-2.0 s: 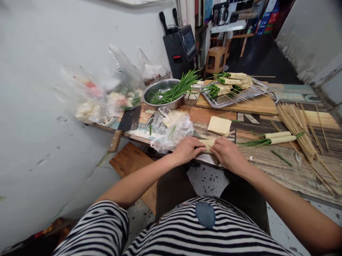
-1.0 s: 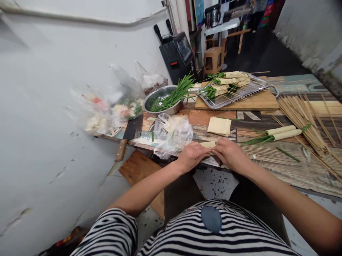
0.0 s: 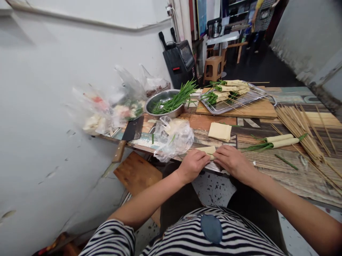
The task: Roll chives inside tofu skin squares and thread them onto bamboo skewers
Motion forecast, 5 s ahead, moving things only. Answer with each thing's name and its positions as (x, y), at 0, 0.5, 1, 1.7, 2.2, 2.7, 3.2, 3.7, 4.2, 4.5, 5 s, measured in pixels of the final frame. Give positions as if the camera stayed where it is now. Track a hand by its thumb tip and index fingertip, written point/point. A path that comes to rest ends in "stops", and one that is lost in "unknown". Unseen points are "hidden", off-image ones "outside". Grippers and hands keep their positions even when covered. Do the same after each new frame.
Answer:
left hand: (210, 161)/(210, 160) (211, 159)/(207, 159) (209, 158)/(206, 160) (209, 157)/(205, 160) (207, 157)/(207, 158) (207, 157)/(206, 158) (207, 155)/(206, 160) (204, 156)/(205, 156) (204, 154)/(206, 156) (206, 156)/(206, 154) (205, 152)/(205, 156)
right hand: (215, 160)/(213, 158) (213, 159)/(213, 159) (211, 159)/(212, 160) (210, 158)/(213, 159) (209, 155)/(214, 158) (212, 154)/(212, 157) (210, 154)/(213, 157) (208, 154)/(214, 157) (210, 157)/(210, 158) (207, 152)/(213, 156) (209, 154)/(212, 155)

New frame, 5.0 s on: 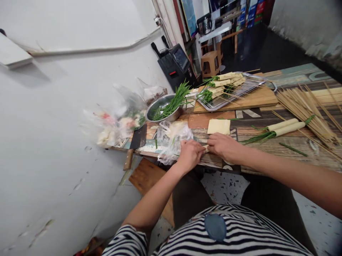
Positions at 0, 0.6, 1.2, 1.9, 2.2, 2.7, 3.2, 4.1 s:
tofu skin wrap with chives (first): (206, 149) (207, 147) (209, 145) stops
bamboo skewer with tofu chive rolls: (286, 127) (286, 127) (286, 127) (293, 127) (275, 133) (231, 164) (232, 164) (220, 150)
left hand: (205, 150)/(206, 154) (207, 149)/(206, 150) (208, 148)/(206, 149) (209, 147)/(208, 149) stops
right hand: (209, 151)/(213, 153) (211, 148)/(213, 149) (264, 141)/(263, 136) (317, 137)/(318, 137) (302, 154)/(297, 145) (250, 173)/(244, 169) (251, 172)/(245, 170) (230, 153)/(229, 155)

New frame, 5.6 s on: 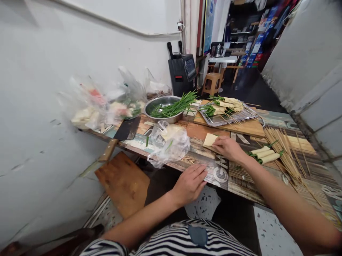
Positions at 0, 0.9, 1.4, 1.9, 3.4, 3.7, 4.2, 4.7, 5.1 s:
tofu skin wrap (second): (211, 140) (203, 159) stops
left hand: (205, 183)/(209, 173) (197, 181)/(199, 168) (175, 179)/(179, 180) unknown
right hand: (213, 146)/(212, 149) (191, 147)/(194, 150) (170, 106)/(171, 104) (167, 103)/(170, 104) (167, 99)/(171, 99) (166, 99)/(169, 101) (166, 105)/(168, 105) (169, 108)/(171, 109) (169, 104)/(170, 102)

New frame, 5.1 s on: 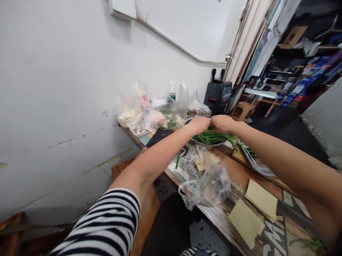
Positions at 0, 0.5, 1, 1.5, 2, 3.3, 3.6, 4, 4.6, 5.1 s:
small bunch of green chives: (215, 132) (229, 135) (243, 150) (280, 173) (284, 198) (272, 204) (269, 208) (273, 227) (280, 232) (257, 233)
left hand: (206, 127)/(205, 128) (214, 125)/(210, 127) (240, 138)/(236, 139) (269, 156)/(272, 145) (297, 180)/(308, 198) (272, 201)/(273, 204) (264, 201)/(272, 210) (266, 227)/(275, 233) (280, 235)/(284, 236) (249, 232)/(258, 238)
right hand: (213, 131)/(214, 128) (219, 131)/(225, 131) (240, 139)/(248, 143) (275, 155)/(284, 163) (295, 173)/(304, 184) (291, 234)/(283, 234) outside/(259, 241) (277, 241)/(261, 210) (285, 236)/(276, 226) (262, 247)/(251, 241)

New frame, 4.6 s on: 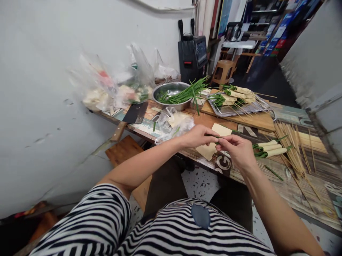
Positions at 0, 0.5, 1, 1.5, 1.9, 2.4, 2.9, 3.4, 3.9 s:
tofu skin wrap (second): (206, 151) (206, 151) (209, 144) (209, 145) (212, 145) (214, 146) (214, 146) (212, 145) (211, 145)
small bunch of green chives: (218, 141) (210, 149) (206, 155) (211, 155) (211, 153) (212, 154) hidden hidden hidden
left hand: (218, 142)/(221, 143) (206, 151)/(210, 152) (201, 156)/(206, 156) (208, 156)/(212, 159) (209, 158)/(211, 157) (211, 154)/(212, 155) (210, 153)/(211, 154) (207, 156)/(208, 154) (209, 153)/(207, 155)
right hand: (218, 140)/(218, 139) (211, 155)/(207, 155) (206, 158)/(208, 158) (213, 160)/(211, 157) (214, 157)/(212, 158) (215, 154)/(213, 156) (216, 158)/(210, 155) (209, 156)/(210, 159) (209, 154)/(211, 156)

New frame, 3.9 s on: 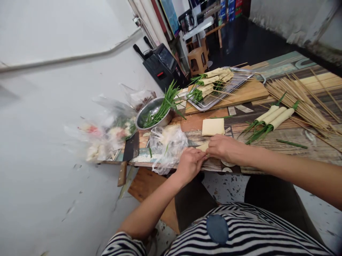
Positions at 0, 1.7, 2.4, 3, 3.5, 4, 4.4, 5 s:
tofu skin wrap (second): (203, 148) (201, 148) (204, 147) (203, 148) (203, 146) (204, 143) (209, 143) (215, 145)
left hand: (208, 156)/(208, 158) (205, 156)/(204, 154) (204, 153)/(202, 159) (204, 151)/(204, 155) (204, 151)/(204, 150) (204, 148)/(203, 146) (205, 147)/(205, 147) (211, 148)/(212, 150)
right hand: (208, 156)/(213, 157) (208, 152)/(214, 155) (208, 154)/(212, 154) (207, 150)/(211, 151) (206, 146)/(211, 148) (202, 144)/(210, 145) (239, 130)/(234, 128) (305, 125)/(301, 126)

